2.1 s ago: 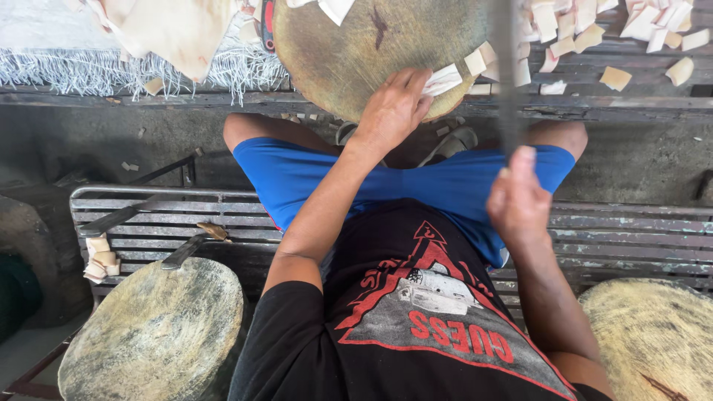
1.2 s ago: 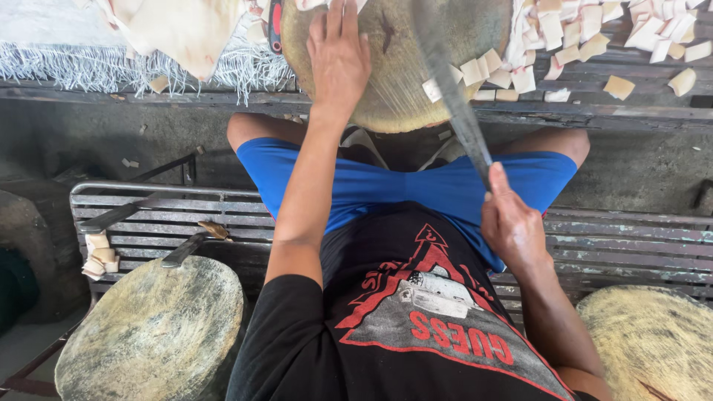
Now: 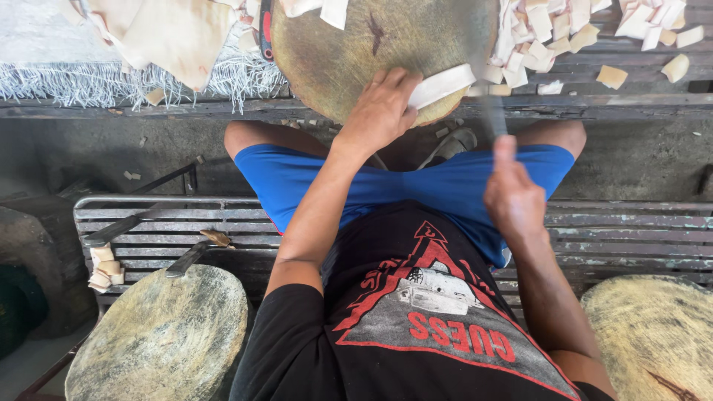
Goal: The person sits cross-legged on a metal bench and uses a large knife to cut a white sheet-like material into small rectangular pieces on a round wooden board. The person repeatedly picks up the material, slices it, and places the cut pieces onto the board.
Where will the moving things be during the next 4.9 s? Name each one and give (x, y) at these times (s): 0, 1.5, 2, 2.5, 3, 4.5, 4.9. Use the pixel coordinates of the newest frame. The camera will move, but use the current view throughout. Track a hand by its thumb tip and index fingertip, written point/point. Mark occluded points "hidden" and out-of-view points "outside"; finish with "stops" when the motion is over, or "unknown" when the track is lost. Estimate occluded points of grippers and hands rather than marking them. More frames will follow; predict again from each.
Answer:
large knife: (490, 89) (443, 91) (481, 87) (517, 84) (484, 85) (427, 94) (421, 98)
white rind strip: (441, 86) (422, 90) hidden hidden hidden hidden hidden
white rind strip: (334, 11) (334, 11) (344, 3) (426, 76) (413, 90) stops
left hand: (414, 113)/(421, 75) (374, 61)/(354, 27) (350, 17)/outside (404, 104)/(416, 78) (379, 108)/(387, 88) (395, 95)/(395, 87) (368, 80)/(363, 64)
right hand: (512, 171)/(528, 140) (480, 180)/(484, 144) (504, 174)/(513, 138) (523, 164)/(542, 128) (499, 177)/(518, 149) (472, 182)/(472, 147) (469, 190)/(468, 156)

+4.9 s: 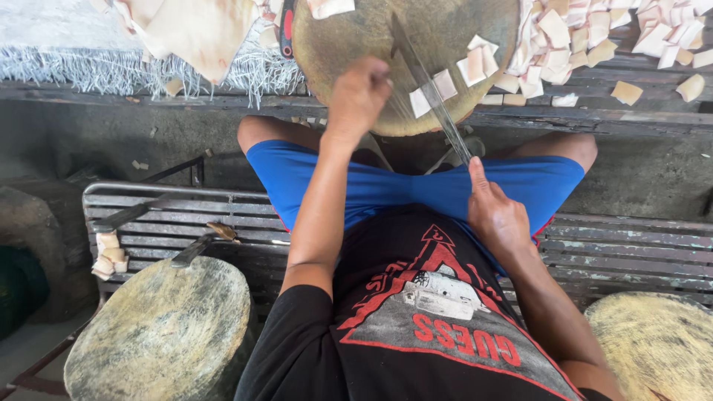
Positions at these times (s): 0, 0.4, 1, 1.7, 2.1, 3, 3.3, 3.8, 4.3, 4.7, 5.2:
large knife: (436, 102) (434, 125) (530, 89) (593, 96) (538, 94) (501, 85) (441, 98) (465, 95) (410, 74) (358, 55) (322, 44)
white rind strip: (331, 7) (338, 5) (389, 10) (447, 96) (439, 98) (435, 100) (437, 98) hidden hidden hidden hidden
large stamped rind sheet: (198, 31) (198, 31) (198, 31) (198, 31) (198, 31) (198, 31) (198, 31) (198, 31) (198, 31) (198, 31) (236, 11)
left hand: (385, 82)/(380, 66) (333, 17)/outside (378, 21)/outside (410, 122)/(404, 87) (413, 119)/(410, 93) (425, 116)/(419, 91) (428, 116)/(420, 91) (380, 105)/(368, 90) (359, 73)/(344, 49) (283, 34)/(248, 17) (261, 12)/(256, 4)
right hand: (478, 196)/(479, 162) (484, 201)/(482, 168) (529, 170)/(551, 135) (529, 180)/(554, 157) (533, 184)/(561, 153) (509, 181)/(527, 148) (481, 194)/(482, 159) (500, 175)/(505, 143) (438, 141)/(446, 97) (381, 107)/(381, 62) (349, 91)/(344, 47)

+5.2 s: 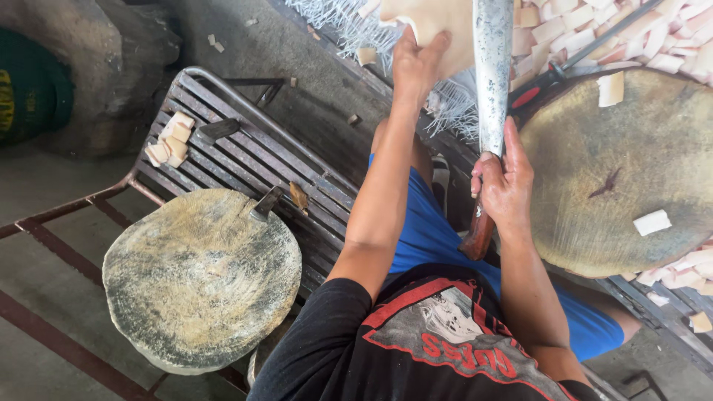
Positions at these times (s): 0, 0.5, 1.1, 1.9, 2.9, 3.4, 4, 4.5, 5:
large knife: (491, 100) (558, 108) (648, 192) outside outside (689, 213) outside (646, 217) (612, 210)
large stamped rind sheet: (435, 25) (534, 45) (586, 116) (642, 146) (653, 141) (681, 158) outside (664, 185) (636, 181)
left hand: (447, 30)/(442, 16) outside (705, 149)/(691, 100) (586, 171)/(584, 150) (642, 49)/outside unknown
right hand: (489, 158)/(511, 115) (534, 164)/(575, 123) (623, 216)/(672, 195) (672, 279)/outside (687, 301)/outside (636, 258)/(680, 240) (677, 278)/outside (600, 288)/(639, 273) (574, 291)/(608, 272)

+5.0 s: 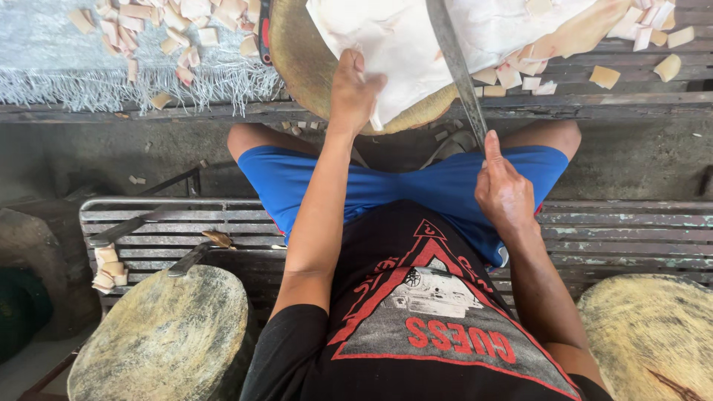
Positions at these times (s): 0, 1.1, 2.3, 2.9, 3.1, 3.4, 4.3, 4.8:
large knife: (460, 76) (436, 72) (554, 58) (416, 91) (449, 71) (507, 43) (454, 53) (444, 60)
large stamped rind sheet: (462, 39) (464, 48) (461, 49) (492, 37) (518, 28) (561, 15) (525, 24) (525, 24)
white rectangular rind slab: hidden hidden (371, 94) (348, 105) (369, 114) (393, 61) (404, 78) (398, 77)
left hand: (383, 80)/(364, 72) (381, 124)/(362, 104) (380, 132)/(360, 115) (338, 129)/(316, 102) (348, 120)/(334, 76) (350, 80)/(352, 27) (406, 69)/(403, 31) (403, 73)/(390, 40)
right hand: (487, 168)/(493, 132) (466, 161)/(473, 124) (516, 163)/(560, 133) (462, 181)/(460, 144) (480, 149)/(480, 110) (513, 116)/(527, 74) (484, 141)/(495, 102) (475, 160)/(480, 118)

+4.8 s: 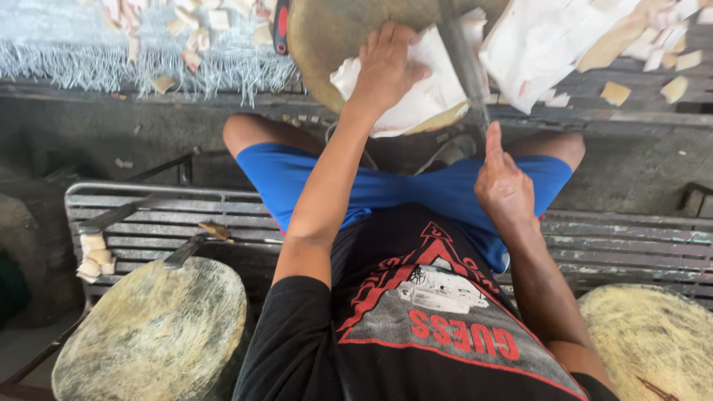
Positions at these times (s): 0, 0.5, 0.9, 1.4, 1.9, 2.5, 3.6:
large knife: (466, 67) (438, 74) (626, 106) (463, 68) (419, 80) (422, 85) (402, 87)
white rectangular rind slab: (418, 80) (409, 86) (410, 81) (397, 89) (390, 90) (383, 97) (370, 88)
left hand: (423, 76)/(413, 42) (395, 92)/(391, 57) (395, 91)/(389, 60) (385, 103)/(382, 73) (368, 135)/(382, 116) (371, 133)/(380, 114) (376, 131)/(380, 120)
right hand: (487, 167)/(497, 126) (469, 167)/(476, 128) (530, 172)/(585, 155) (478, 157)/(490, 117) (457, 171)/(460, 130) (461, 173)/(466, 135) (451, 180)/(451, 141)

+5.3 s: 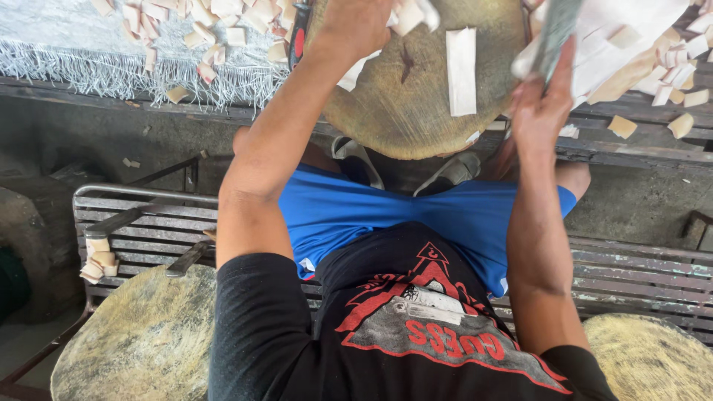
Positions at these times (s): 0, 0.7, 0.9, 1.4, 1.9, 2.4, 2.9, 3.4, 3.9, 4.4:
large knife: (549, 50) (560, 110) (505, 98) (494, 111) (490, 105) (499, 114) (515, 113) (515, 111) (538, 88) (575, 110)
white rind strip: (461, 71) (466, 112) (470, 114) (459, 121) (460, 122) (466, 120) (476, 112) (478, 108) hidden hidden
bunch of rind strips: (403, 16) (410, 56) (410, 56) (410, 56) (410, 56) (410, 56) (410, 56) (410, 56) (410, 56) hidden
left hand: (387, 31)/(392, 7) (438, 135)/(446, 102) (449, 138)/(458, 104) (428, 142)/(434, 114) (442, 136)/(444, 113) (451, 136)/(451, 113) (467, 131)/(463, 108) (442, 107)/(444, 74) unknown
right hand: (541, 87)/(573, 40) (539, 171)/(575, 128) (507, 184)/(527, 149) (501, 200)/(514, 164) (508, 198)/(521, 160) (506, 200)/(523, 165) (514, 204)/(536, 171) (512, 201)/(535, 168) (531, 170)/(552, 137) (552, 173)/(586, 134)

